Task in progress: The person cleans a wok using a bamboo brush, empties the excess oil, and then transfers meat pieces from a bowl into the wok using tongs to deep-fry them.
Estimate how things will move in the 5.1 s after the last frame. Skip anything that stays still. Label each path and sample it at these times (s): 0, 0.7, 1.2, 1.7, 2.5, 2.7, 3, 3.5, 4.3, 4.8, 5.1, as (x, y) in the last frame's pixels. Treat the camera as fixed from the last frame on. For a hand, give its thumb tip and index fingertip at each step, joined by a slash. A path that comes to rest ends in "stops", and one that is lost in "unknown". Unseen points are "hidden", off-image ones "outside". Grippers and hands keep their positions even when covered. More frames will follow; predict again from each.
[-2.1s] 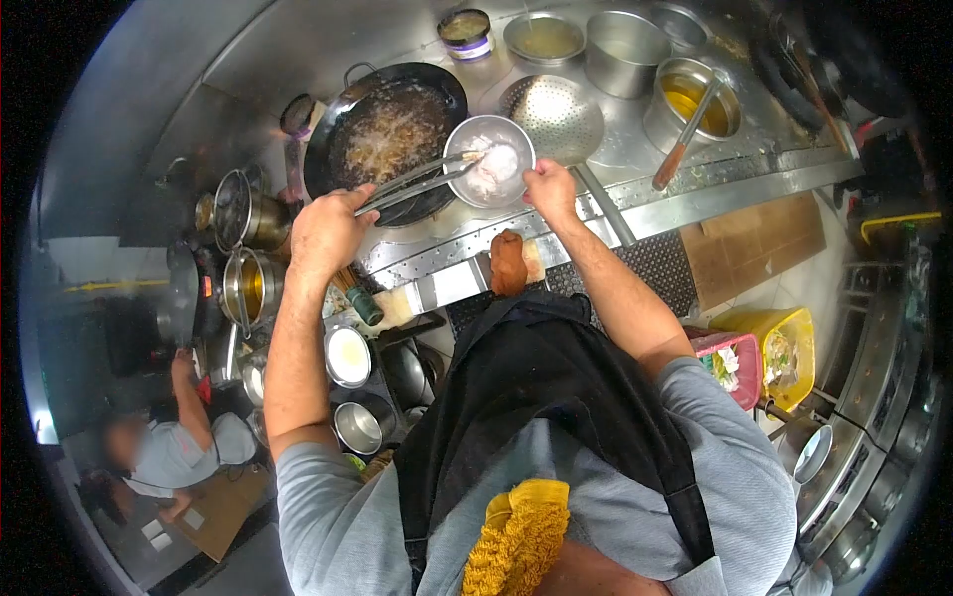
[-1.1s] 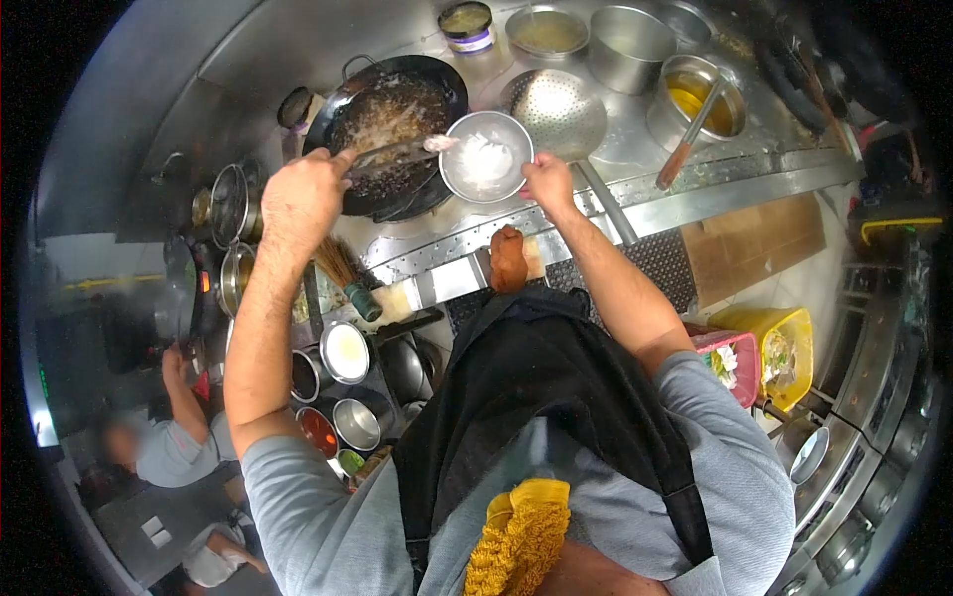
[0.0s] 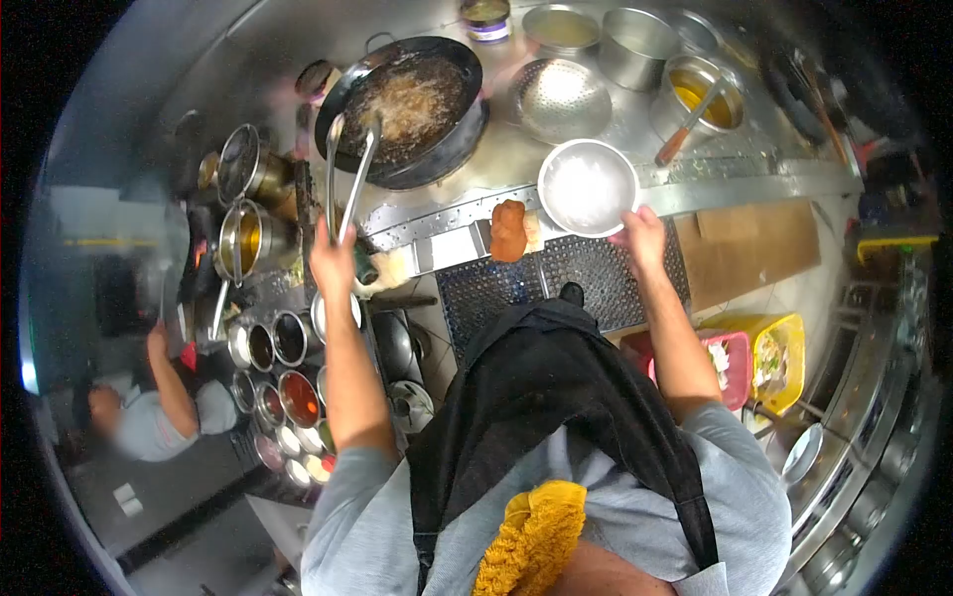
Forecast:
metal tongs: (345, 182) (392, 233) (387, 247) stops
small steel bowl: (588, 188) (679, 505) (661, 538) hidden hidden hidden hidden hidden hidden hidden hidden
left hand: (354, 227)/(329, 217) (395, 254)/(390, 252) (448, 332)/(456, 327) (397, 394)/(399, 392) (407, 387)/(409, 387) (409, 383)/(411, 382) (406, 382)/(408, 382) (402, 383)/(404, 382) (405, 382)/(410, 380) (453, 313)/(454, 314) (304, 274)/(307, 276)
right hand: (624, 211)/(621, 212) (654, 507)/(655, 504) (643, 350)/(641, 345) (546, 232)/(534, 226) (534, 239)/(521, 235) (534, 237)/(521, 235) (535, 237)/(522, 234) (535, 236)/(523, 233) (535, 235)/(523, 234) (579, 271)/(570, 274) (646, 296)/(644, 308)

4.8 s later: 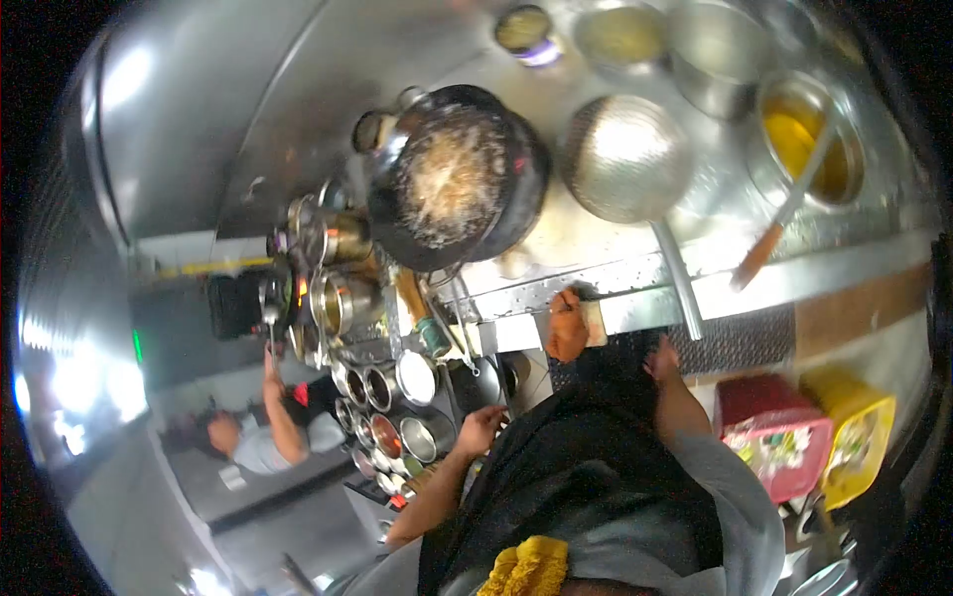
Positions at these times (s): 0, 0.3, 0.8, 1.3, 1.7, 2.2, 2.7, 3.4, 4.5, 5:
wire mesh skimmer: (305, 231) (305, 231) (310, 236) (354, 178) (401, 176) (408, 215) (392, 185) (373, 171) (409, 240) (294, 181)
left hand: (502, 411)/(507, 407) (366, 375)/(371, 372) (326, 308)/(331, 307) (350, 302)/(346, 288) (361, 296)/(366, 282) (363, 334)/(370, 327) (371, 318)/(368, 301) (372, 323)/(369, 306) (383, 344)/(388, 324) (327, 297)/(324, 283)
right hand: (665, 334)/(657, 334) (734, 367)/(732, 377) (664, 388)/(671, 389) (658, 404)/(660, 413) (648, 410)/(659, 413) (643, 410)/(656, 411) (646, 408)/(660, 408) (642, 417)/(656, 417) (647, 408)/(662, 410) (648, 409)/(662, 411)

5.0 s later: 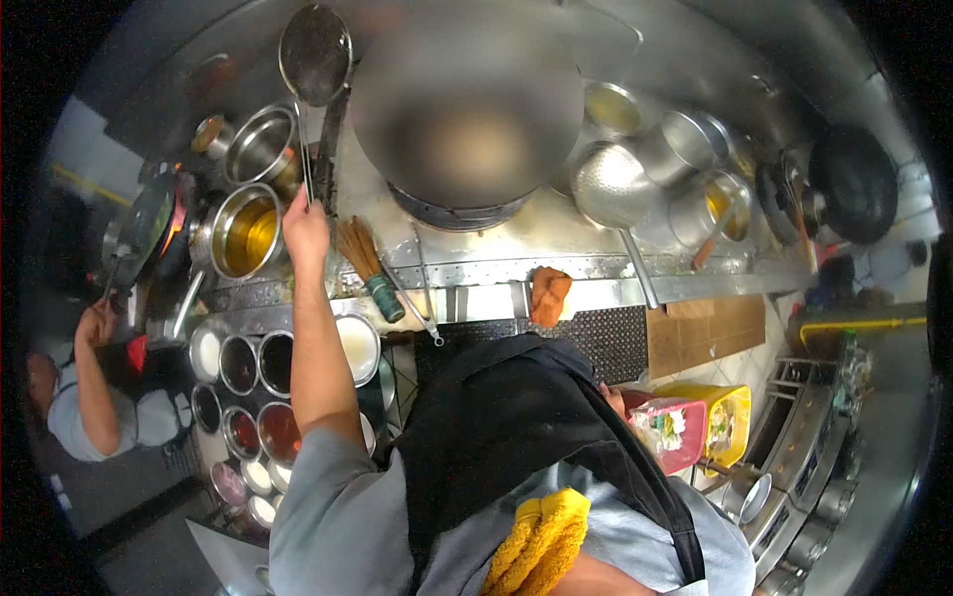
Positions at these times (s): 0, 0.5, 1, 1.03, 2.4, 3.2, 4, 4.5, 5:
wire mesh skimmer: (316, 60) (258, 148) (261, 140) stops
steel ladle with wooden handle: (716, 229) (716, 229) (716, 229) (716, 229) (651, 121) (644, 112) (655, 131) (648, 132) (631, 83)
left hand: (317, 196)/(316, 178) (254, 237)/(260, 228) (398, 368)/(406, 374) (417, 381)/(424, 389) (508, 477)/(502, 472) (510, 481)/(509, 477) (501, 478)/(503, 484) (501, 486)/(500, 478) (500, 477)/(503, 473)
right hand: (598, 379)/(602, 385) (593, 378)/(599, 382) (650, 305)/(640, 307) (666, 297)/(653, 299) (674, 120)/(674, 120) (646, 140)/(644, 137) (666, 147)/(668, 149) (659, 134)/(660, 135) (654, 76)/(654, 80)

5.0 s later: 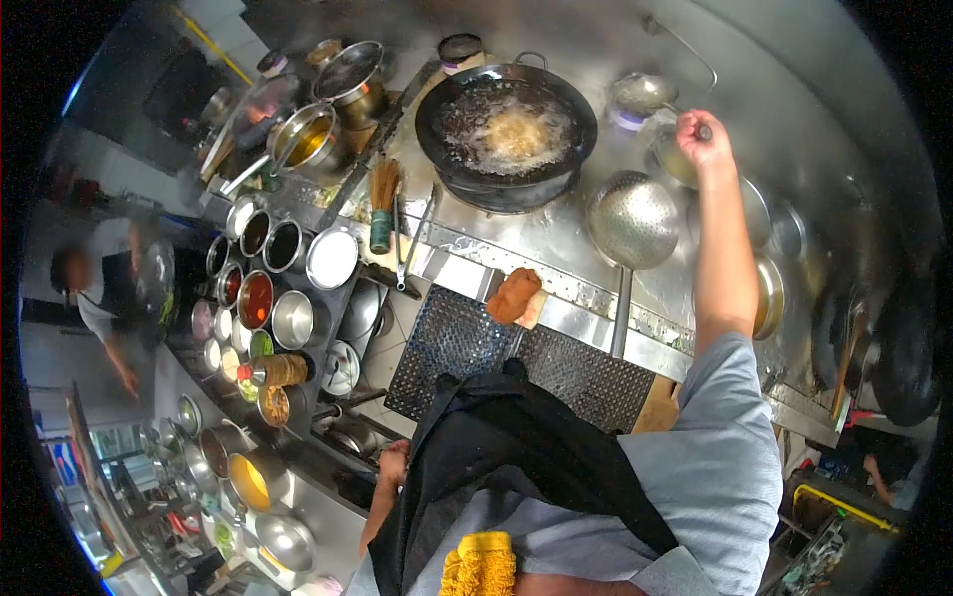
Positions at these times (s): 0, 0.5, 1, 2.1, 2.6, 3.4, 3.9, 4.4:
metal tongs: (410, 238) (410, 238) (410, 238) (410, 238) (410, 238) (448, 254) (484, 288) (567, 299)
steel ladle with wooden handle: (670, 109) (684, 114) (769, 282) (728, 335) stops
bamboo wok brush: (383, 206) (383, 206) (383, 206) (383, 206) (382, 200) (404, 145) (367, 203) (407, 211)
left hand: (400, 439)/(406, 439) (418, 450)/(421, 453) (399, 411)/(403, 412) (369, 374)/(374, 376) (381, 229)/(370, 208) (389, 156)/(387, 132) (334, 210)/(350, 188) (385, 231)/(388, 202)
right hand: (695, 106)/(694, 110) (696, 173)/(702, 149) (727, 300)/(734, 291) (598, 362)/(607, 347) (399, 282)/(406, 286) (451, 284)/(448, 284) (484, 337)/(486, 328) (524, 332)/(531, 319)

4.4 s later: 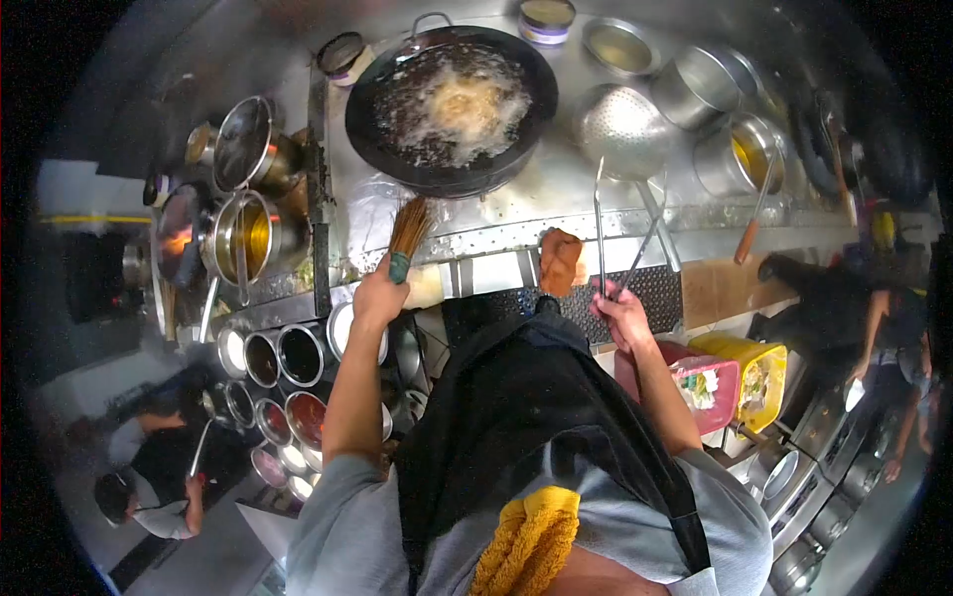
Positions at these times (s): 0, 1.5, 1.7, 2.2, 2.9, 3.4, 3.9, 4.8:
metal tongs: (619, 246) (612, 214) (597, 212) (607, 253) (446, 255) (420, 257) stops
steel ladle with wooden handle: (759, 204) (759, 204) (759, 204) (759, 204) (759, 204) (759, 204) (759, 204) (660, 195)
bamboo wok brush: (404, 244) (400, 252) (349, 267) (335, 258) (329, 256) (331, 269) (326, 275) (297, 276)
left hand: (405, 281)/(384, 250) (368, 268)/(382, 256) (322, 281)/(334, 270) (311, 278)/(323, 262) (310, 287)/(312, 259) (303, 288)/(314, 275) (306, 295)/(313, 285) (325, 370)/(282, 345)
right hand: (599, 298)/(597, 282) (569, 263)/(585, 255) (562, 263)/(578, 257) (586, 307)/(597, 296) (456, 291)/(467, 295) (422, 286)/(438, 274) (548, 266)/(546, 246) (648, 274)/(646, 262)

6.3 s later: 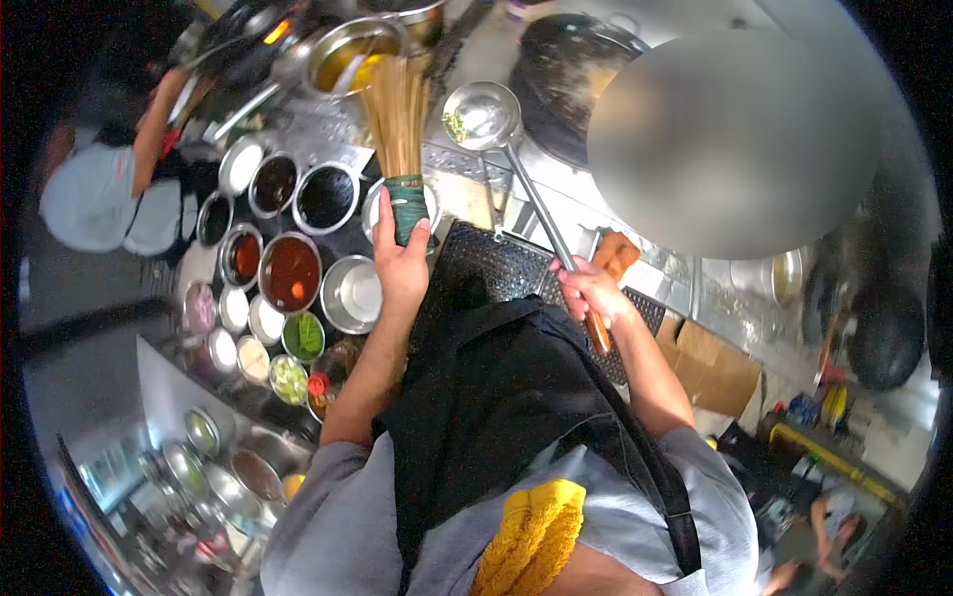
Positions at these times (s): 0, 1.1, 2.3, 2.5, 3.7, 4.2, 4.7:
wire mesh skimmer: outside outside outside outside outside outside (586, 73)
steel ladle with wooden handle: (538, 206) (698, 421) (758, 191) (766, 197) (773, 299) (780, 299) (784, 259)
bamboo wok brush: (399, 152) (470, 151) stops
left hand: (422, 220)/(381, 186) (511, 191)/(501, 152) (495, 335)/(491, 320) (510, 307)/(510, 291) (423, 54)/(422, 43) (495, 32)/(499, 17) (506, 102)/(511, 103)
right hand: (562, 275)/(553, 267) (663, 430)/(676, 432) (760, 207)/(760, 207) (758, 226)/(754, 226) (762, 302)/(753, 307) (768, 298)/(765, 301) (741, 300)/(744, 293)

